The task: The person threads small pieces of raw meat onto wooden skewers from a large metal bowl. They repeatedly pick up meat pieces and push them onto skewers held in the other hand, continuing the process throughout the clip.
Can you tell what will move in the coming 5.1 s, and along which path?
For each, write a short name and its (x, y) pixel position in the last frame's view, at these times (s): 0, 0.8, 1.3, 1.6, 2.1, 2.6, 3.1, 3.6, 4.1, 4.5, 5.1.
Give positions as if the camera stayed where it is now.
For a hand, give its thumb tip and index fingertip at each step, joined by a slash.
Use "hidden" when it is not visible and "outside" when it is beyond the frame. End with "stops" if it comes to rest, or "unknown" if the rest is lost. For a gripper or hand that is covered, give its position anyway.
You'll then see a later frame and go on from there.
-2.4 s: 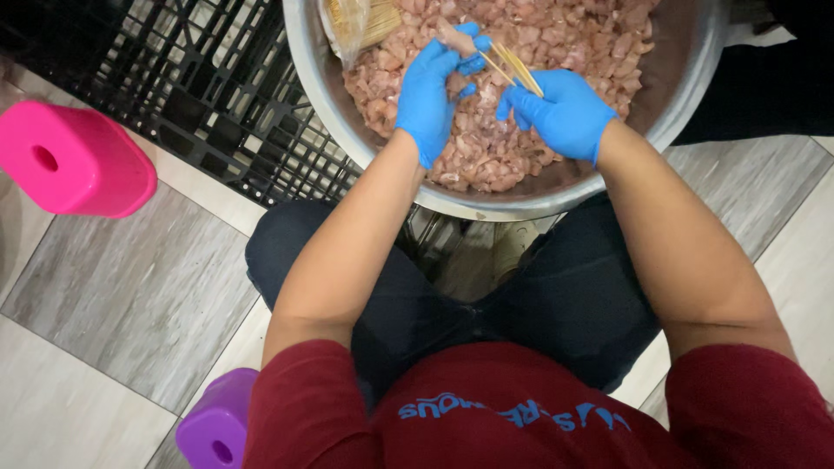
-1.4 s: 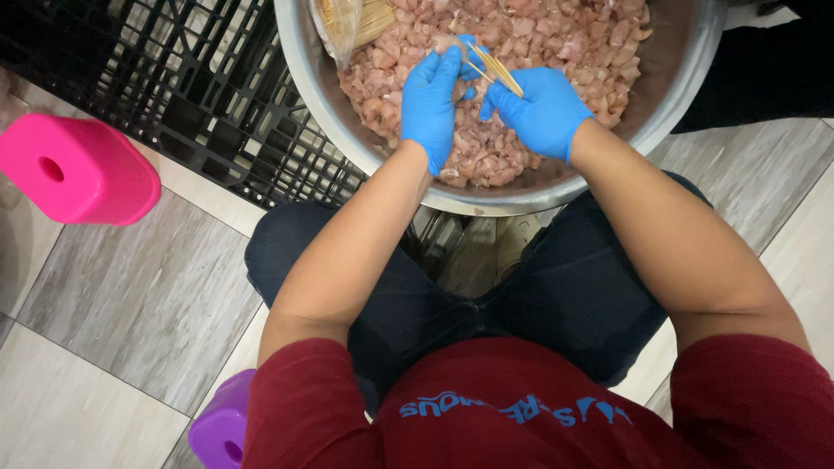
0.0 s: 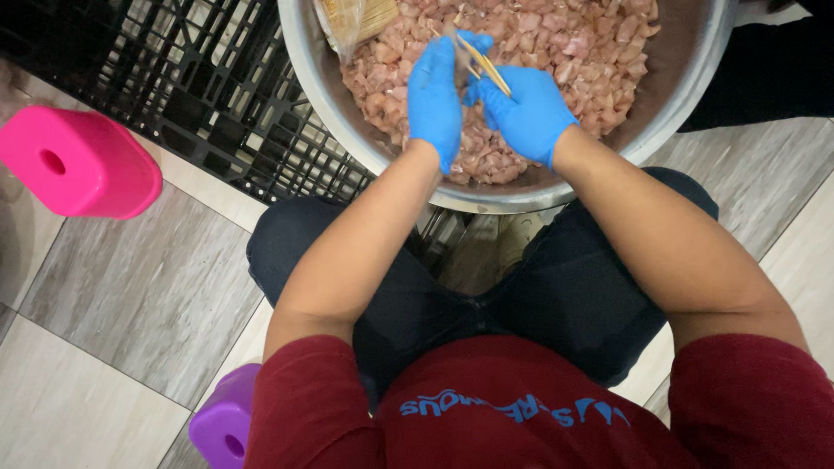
bunch of wooden skewers: (487, 66) (492, 77) (512, 59) (522, 49) (514, 51) (507, 49) (442, 95) (503, 28) (493, 37) (515, 14) (486, 40)
single wooden skewer: (470, 69) (451, 62) (466, 38) (474, 33) (470, 36) (469, 35) (432, 83) (487, 16) (468, 19) (498, 4) (444, 20)
raw meat piece: (460, 60) (456, 64) (476, 43) (483, 37) (477, 39) (470, 36) hidden hidden hidden hidden hidden
raw meat piece: hidden (414, 33) (423, 9) (432, 7) (437, 20) (446, 22) hidden hidden hidden hidden hidden
raw meat piece: hidden hidden hidden hidden hidden hidden hidden hidden hidden (439, 25) outside
left hand: (444, 43)/(471, 45) (407, 19)/outside (419, 11)/outside (423, 9)/(439, 9) (427, 11)/outside (431, 15)/outside (400, 17)/(417, 39) (483, 88)/(486, 83) (486, 158)/(482, 160) (440, 34)/(443, 9) outside
right hand: (482, 88)/(475, 99) (492, 93)/(488, 98) (509, 77)/(503, 86) (514, 61)/(511, 75) (508, 70)/(506, 74) (501, 66)/(502, 75) (445, 104)/(456, 103) (496, 48)/(494, 58) (497, 61)/(494, 65) (512, 41)/(510, 50) (488, 59)/(495, 63)

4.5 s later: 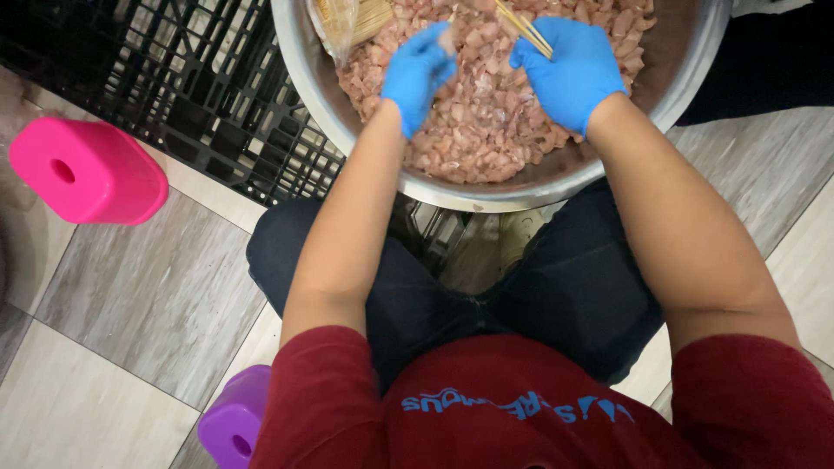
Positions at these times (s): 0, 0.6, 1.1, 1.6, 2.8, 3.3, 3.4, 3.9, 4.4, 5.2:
bunch of wooden skewers: (525, 29) (497, 53) (491, 61) (474, 61) (467, 64) (532, 93) outside (552, 17) (539, 76) (532, 71)
single wooden skewer: (508, 20) (455, 35) (446, 45) (441, 40) (444, 47) (517, 91) hidden hidden hidden hidden
raw meat piece: (448, 39) (416, 6) (410, 12) (403, 5) (419, 14) hidden hidden hidden hidden hidden
left hand: (449, 48)/(452, 24) (413, 12)/(422, 5) (403, 5)/outside (408, 9)/outside (428, 18)/(443, 14) (477, 141)/(472, 136) (498, 155)/(494, 152) (513, 176)/(506, 174) (506, 173)/(492, 165) (492, 57)/(489, 80)
right hand: (523, 53)/(520, 62) (499, 72)/(505, 75) (492, 79)/(496, 77) (480, 79)/(479, 86) (474, 78)/(479, 77) (561, 108)/(570, 104) (557, 69)/(563, 61) (554, 42)/(565, 40) (548, 96)/(562, 98) (535, 94)/(549, 93)

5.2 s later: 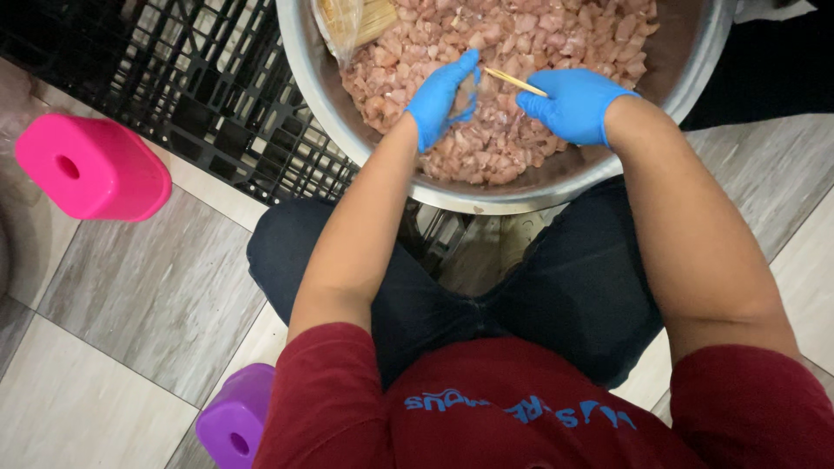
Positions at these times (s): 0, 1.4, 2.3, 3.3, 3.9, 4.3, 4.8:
bunch of wooden skewers: (516, 82) (492, 78) (482, 63) (482, 63) (509, 44) (505, 58) (529, 38)
raw meat piece: (465, 91) (427, 40) (431, 38) (441, 46) hidden hidden hidden
left hand: (478, 65)/(477, 89) (421, 40)/outside (441, 50)/outside (426, 29)/(450, 32) (461, 123)/(455, 113) (462, 146)/(461, 145) (449, 56)/(459, 67)
right hand: (518, 105)/(533, 104) (498, 103)/(492, 110) (478, 107)/(470, 119) (484, 94)/(476, 102) (517, 65)/(507, 66) (516, 77)/(507, 78) (540, 63)/(534, 67)

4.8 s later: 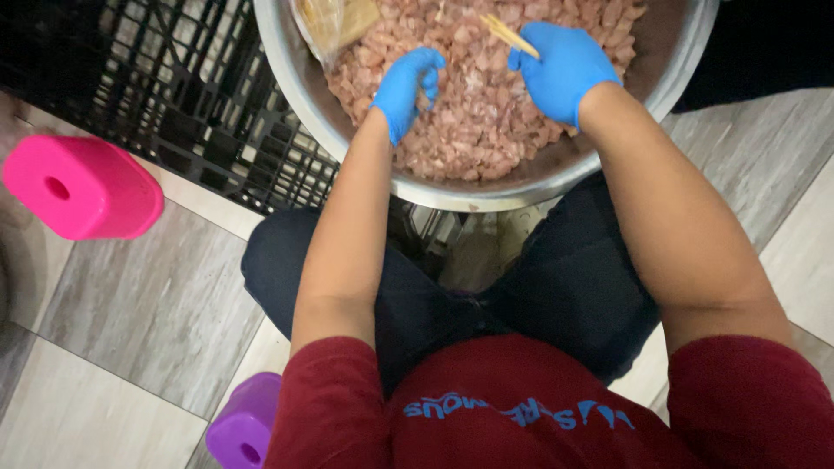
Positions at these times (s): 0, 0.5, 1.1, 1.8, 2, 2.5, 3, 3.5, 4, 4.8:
bunch of wooden skewers: (512, 36) (466, 75) (436, 103) (448, 88) (443, 92) (445, 82) (458, 72) (474, 56) (448, 95) (483, 16)
single wooden skewer: hidden (445, 77) (423, 106) (428, 86) (429, 97) (422, 98) (433, 71) (439, 77) (421, 90) hidden
raw meat piece: hidden (417, 62) (416, 69) (415, 77) (411, 84) (424, 79) (436, 74) (441, 78) (409, 79) hidden
raw meat piece: (425, 94) (368, 47) (365, 54) (380, 47) (384, 48) (392, 51) (411, 43) (421, 58) (389, 61) hidden
left hand: (434, 57)/(444, 68) (338, 22)/(365, 11) (335, 29)/(370, 27) (358, 15)/(386, 8) (361, 13)/(391, 14) (366, 21)/(400, 11) (386, 23)/(421, 25) (398, 28)/(416, 27) (366, 37)/(388, 39) (473, 174)/(465, 168)
right hand: (525, 61)/(519, 65) (473, 97)/(469, 102) (445, 127)/(440, 131) (453, 111)/(446, 117) (448, 117)/(441, 123) (439, 109)/(434, 121) (455, 95)/(448, 107) (453, 94)/(446, 111) (454, 120)/(455, 134) (477, 36)/(493, 52)

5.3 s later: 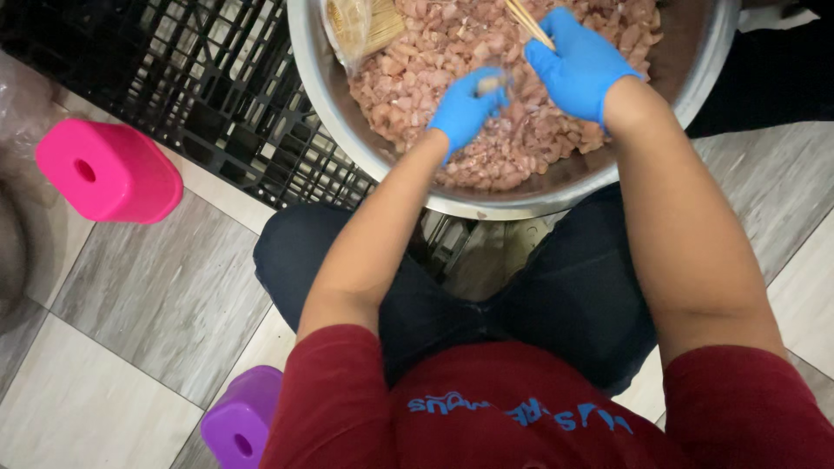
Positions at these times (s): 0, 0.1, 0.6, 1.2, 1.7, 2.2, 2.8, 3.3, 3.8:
bunch of wooden skewers: (530, 22) (528, 21) (499, 28) (500, 28) (480, 48) (481, 46) (466, 51) stops
single wooden skewer: hidden hidden hidden (480, 47) (460, 59) (461, 56) (454, 71) (447, 75) (450, 78)
raw meat piece: (489, 86) (473, 53) (448, 31) (438, 23) (438, 28) (437, 28) (433, 49) hidden hidden
left hand: (504, 87)/(508, 81) (486, 63)/(493, 48) (431, 20)/(467, 13) (440, 34)/(464, 13) (421, 21)/(461, 13) (435, 32)/(463, 23) (418, 27)/(444, 27) (425, 32)/(437, 29) (410, 22)/(430, 48)
right hand: (531, 53)/(543, 46) (525, 51)/(530, 50) (502, 60)/(501, 69) (500, 65)/(507, 66) (482, 75)/(481, 76) (479, 72)/(473, 77) (473, 87)/(462, 94) (462, 89)/(452, 87) (463, 86)/(453, 84)

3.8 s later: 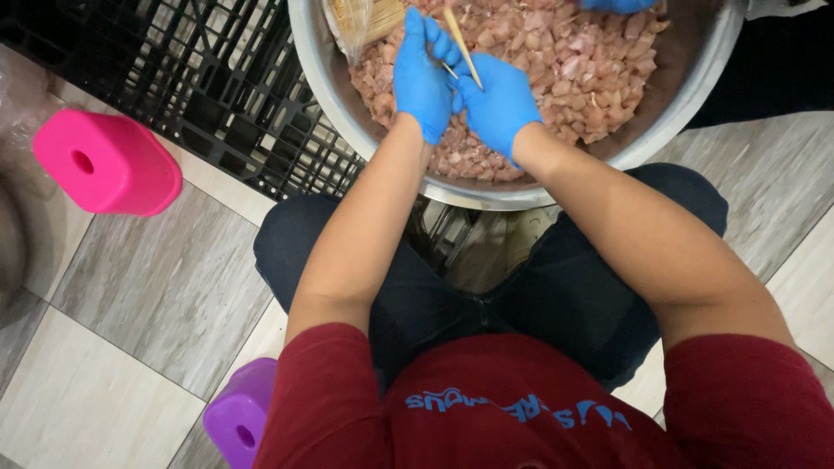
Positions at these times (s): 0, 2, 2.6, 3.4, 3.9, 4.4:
bunch of wooden skewers: (463, 47) hidden (528, 68) (528, 78) (516, 102) (474, 75)
single wooden skewer: (450, 70) hidden (495, 82) (493, 89) (491, 114) (450, 104)
raw meat piece: hidden hidden (513, 91) (505, 91) (501, 115) (443, 100)
raw meat piece: hidden hidden (464, 93) (459, 87) (471, 116) (418, 83)
left hand: (409, 13)/(430, 39) (499, 83)/(488, 77) (444, 89)/(448, 71) (456, 90)/(465, 66) (465, 111)/(476, 102) (386, 61)/(423, 67)

